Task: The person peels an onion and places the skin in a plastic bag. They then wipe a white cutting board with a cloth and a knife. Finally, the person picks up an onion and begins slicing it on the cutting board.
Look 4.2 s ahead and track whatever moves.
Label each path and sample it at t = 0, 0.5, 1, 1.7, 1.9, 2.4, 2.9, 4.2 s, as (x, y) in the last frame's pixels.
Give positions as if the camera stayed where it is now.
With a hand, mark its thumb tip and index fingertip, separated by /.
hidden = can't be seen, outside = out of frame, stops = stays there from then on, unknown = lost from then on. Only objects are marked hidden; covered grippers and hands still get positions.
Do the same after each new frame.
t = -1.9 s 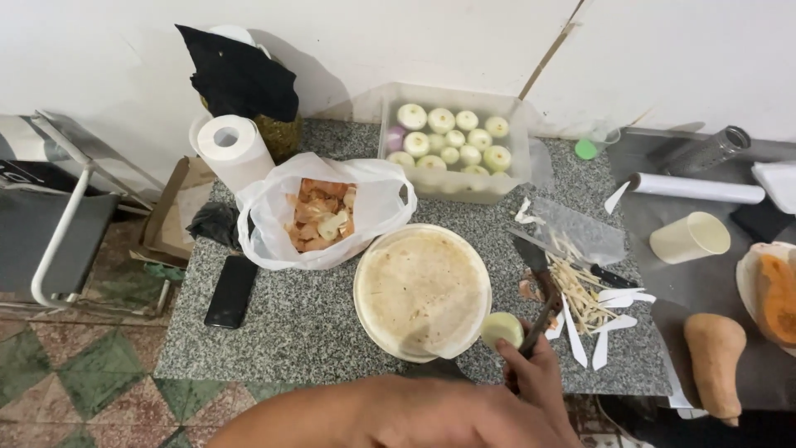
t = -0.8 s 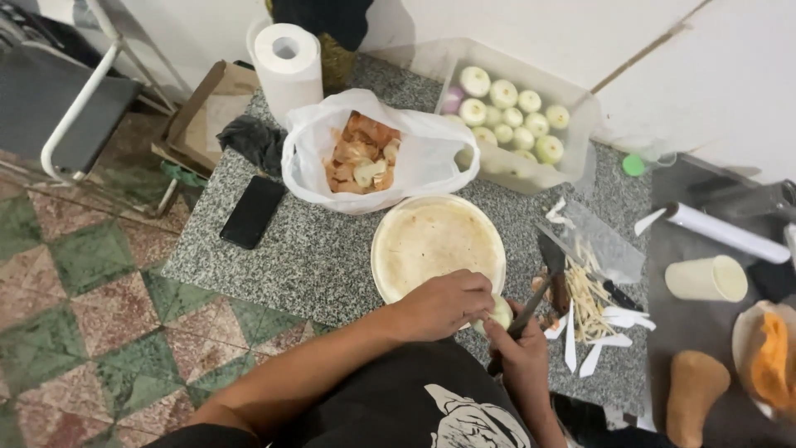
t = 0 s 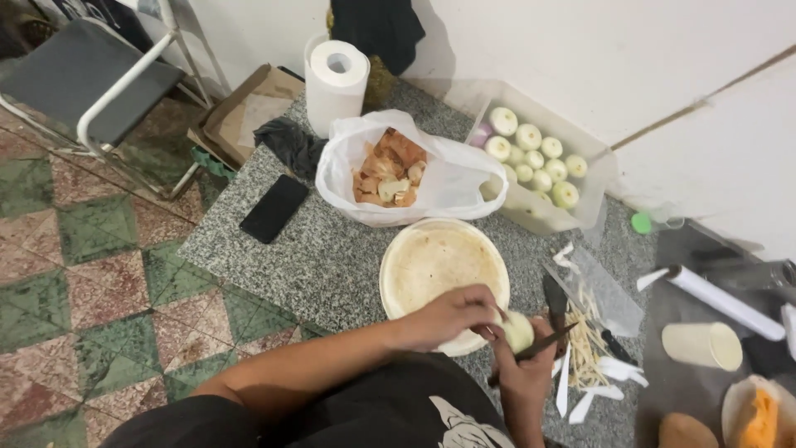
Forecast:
pale peeled onion: (515, 331) (510, 323) (507, 329) (513, 330) (513, 331) (513, 332) (515, 334) (568, 193)
strip of onion skin: hidden hidden hidden (487, 308) (488, 311) (483, 299) (453, 249) hidden
small knife with yellowish handle: (540, 346) (537, 333) (536, 342) (547, 349) (548, 345) (542, 344) (551, 348) (604, 180)
left hand: (496, 316)/(494, 320) (502, 327)/(498, 307) (489, 329)/(489, 325) (479, 298)/(481, 299) (490, 313)/(484, 309) (489, 299)/(476, 295) (454, 245)/(447, 242) (330, 369)/(334, 356)
right hand: (492, 330)/(518, 325) (494, 324)/(527, 308) (489, 327)/(518, 309) (494, 336)/(524, 317) (494, 335)/(524, 314) (493, 338)/(524, 321) (497, 345)/(529, 334) (569, 197)/(591, 189)

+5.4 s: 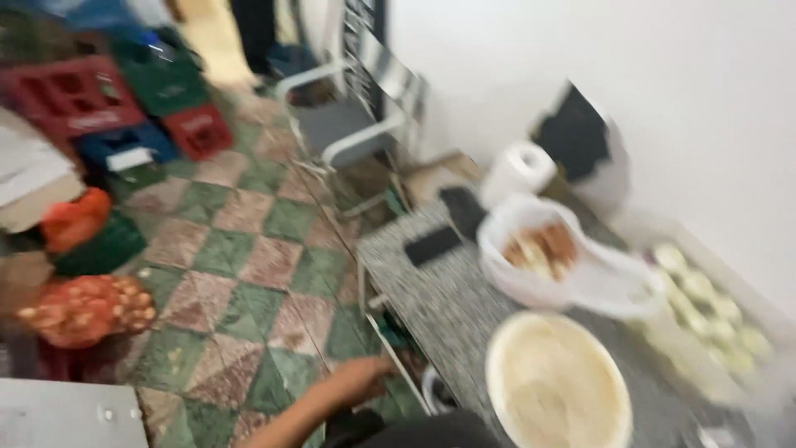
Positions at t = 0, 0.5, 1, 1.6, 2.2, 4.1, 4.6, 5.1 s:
white plastic bag of onion skins: (547, 255) (547, 255) (547, 255) (547, 255) (547, 255) (543, 250) (542, 252) (562, 225)
crumpled dark cloth: (463, 212) (463, 212) (463, 212) (469, 211) (450, 143) (475, 207) stops
left hand: (376, 390)/(397, 375) (313, 350)/(321, 345) (368, 279)/(378, 270) (476, 226)/(475, 203) (437, 137)/(439, 132) (545, 230)/(543, 228) (549, 315)/(587, 286) (601, 203)/(608, 205)

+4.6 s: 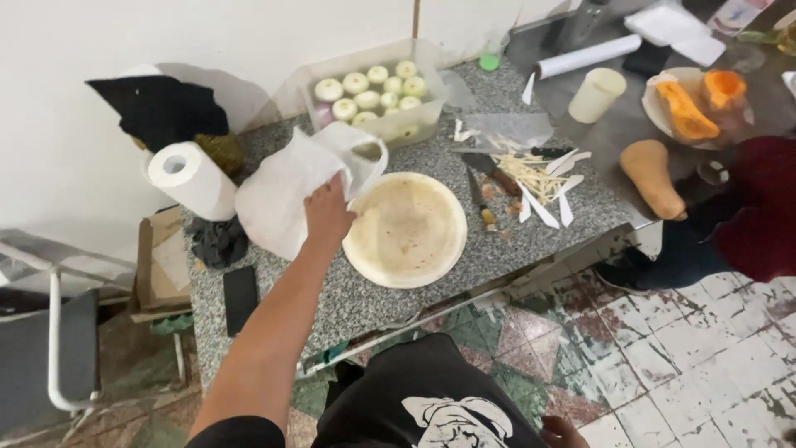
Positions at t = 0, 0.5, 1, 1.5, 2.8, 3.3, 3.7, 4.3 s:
white plastic bag of onion skins: (296, 193) (272, 167) (361, 185) (390, 259) (393, 260) (381, 261) (388, 253) (382, 249)
left hand: (354, 215)/(338, 174) (259, 132)/(263, 127) (336, 162)/(339, 155) (351, 270)/(339, 254) (382, 245)/(376, 228) (344, 281)/(318, 254) (379, 286)/(364, 253) (394, 252)/(361, 220)
right hand: (539, 431)/(539, 420) (512, 392)/(508, 378) (403, 252)/(429, 185) (409, 267)/(404, 215) (403, 255)/(377, 207) (399, 255)/(386, 220) (412, 287)/(392, 248) (389, 261)/(381, 227)

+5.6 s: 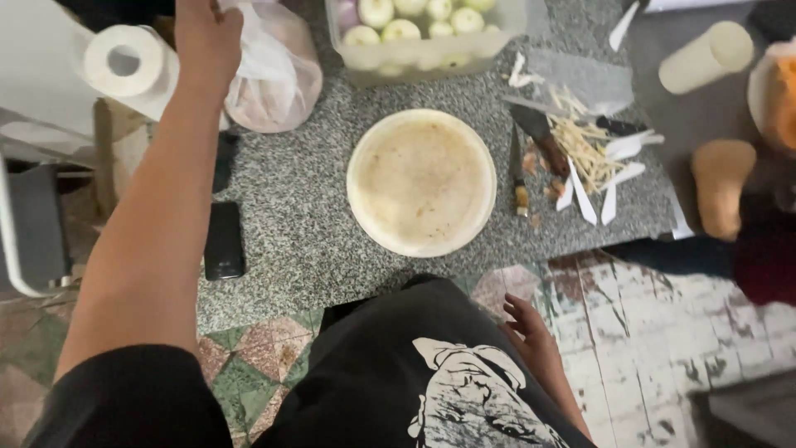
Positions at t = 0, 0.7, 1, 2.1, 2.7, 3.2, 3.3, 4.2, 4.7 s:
white plastic bag of onion skins: (269, 68) (266, 44) stops
round white cutting board: (420, 183) (422, 180) (434, 168) (604, 40) (579, 55) (676, 57) (677, 59) (696, 82) (694, 85)
metal scraper with wooden handle: (536, 128) (536, 128) (536, 128) (541, 123) (558, 130) (637, 60) (627, 99) (703, 52) (699, 79)
left hand: (229, 25)/(223, 20) (370, 173)/(346, 156) (369, 150)/(360, 152) (542, 55)/(534, 34) (522, 44)/(513, 32) (622, 38)/(606, 24) (631, 41)/(612, 27) (639, 63)/(628, 46) (621, 74)/(612, 55)
right hand: (502, 330)/(508, 298) (468, 232)/(493, 216) (482, 217)/(502, 204) (537, 172)/(546, 156) (587, 153)/(584, 135) (659, 106)/(664, 81) (660, 128)/(657, 110) (745, 98)/(733, 79) (736, 116)/(722, 105)

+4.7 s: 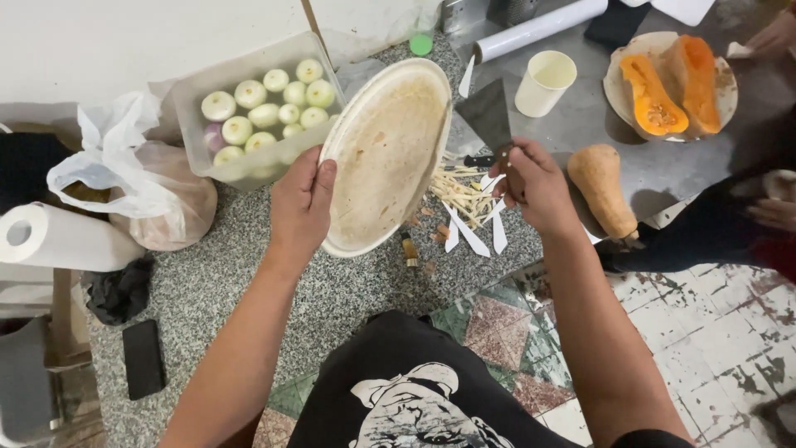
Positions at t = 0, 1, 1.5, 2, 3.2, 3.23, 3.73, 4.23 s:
round white cutting board: (386, 157) (401, 150) (385, 145) (387, 145) (338, 163) (334, 167) (287, 281) (305, 269)
metal scraper with wooden handle: (491, 123) (454, 170) (459, 198) (411, 220) (483, 189) (486, 188) (486, 197) (482, 172)
left hand: (328, 164)/(332, 147) (341, 144)/(351, 130) (321, 137)/(332, 124) (314, 138)/(326, 127) (256, 169)/(269, 159) (249, 174)/(263, 164) (212, 332)/(218, 324) (254, 316)/(260, 310)
right hand: (514, 150)/(505, 142) (483, 204)/(469, 188) (487, 218)/(473, 209) (443, 244)/(426, 235) (503, 210)/(493, 199) (506, 211)/(497, 199) (497, 242)/(493, 212) (495, 213)/(503, 189)

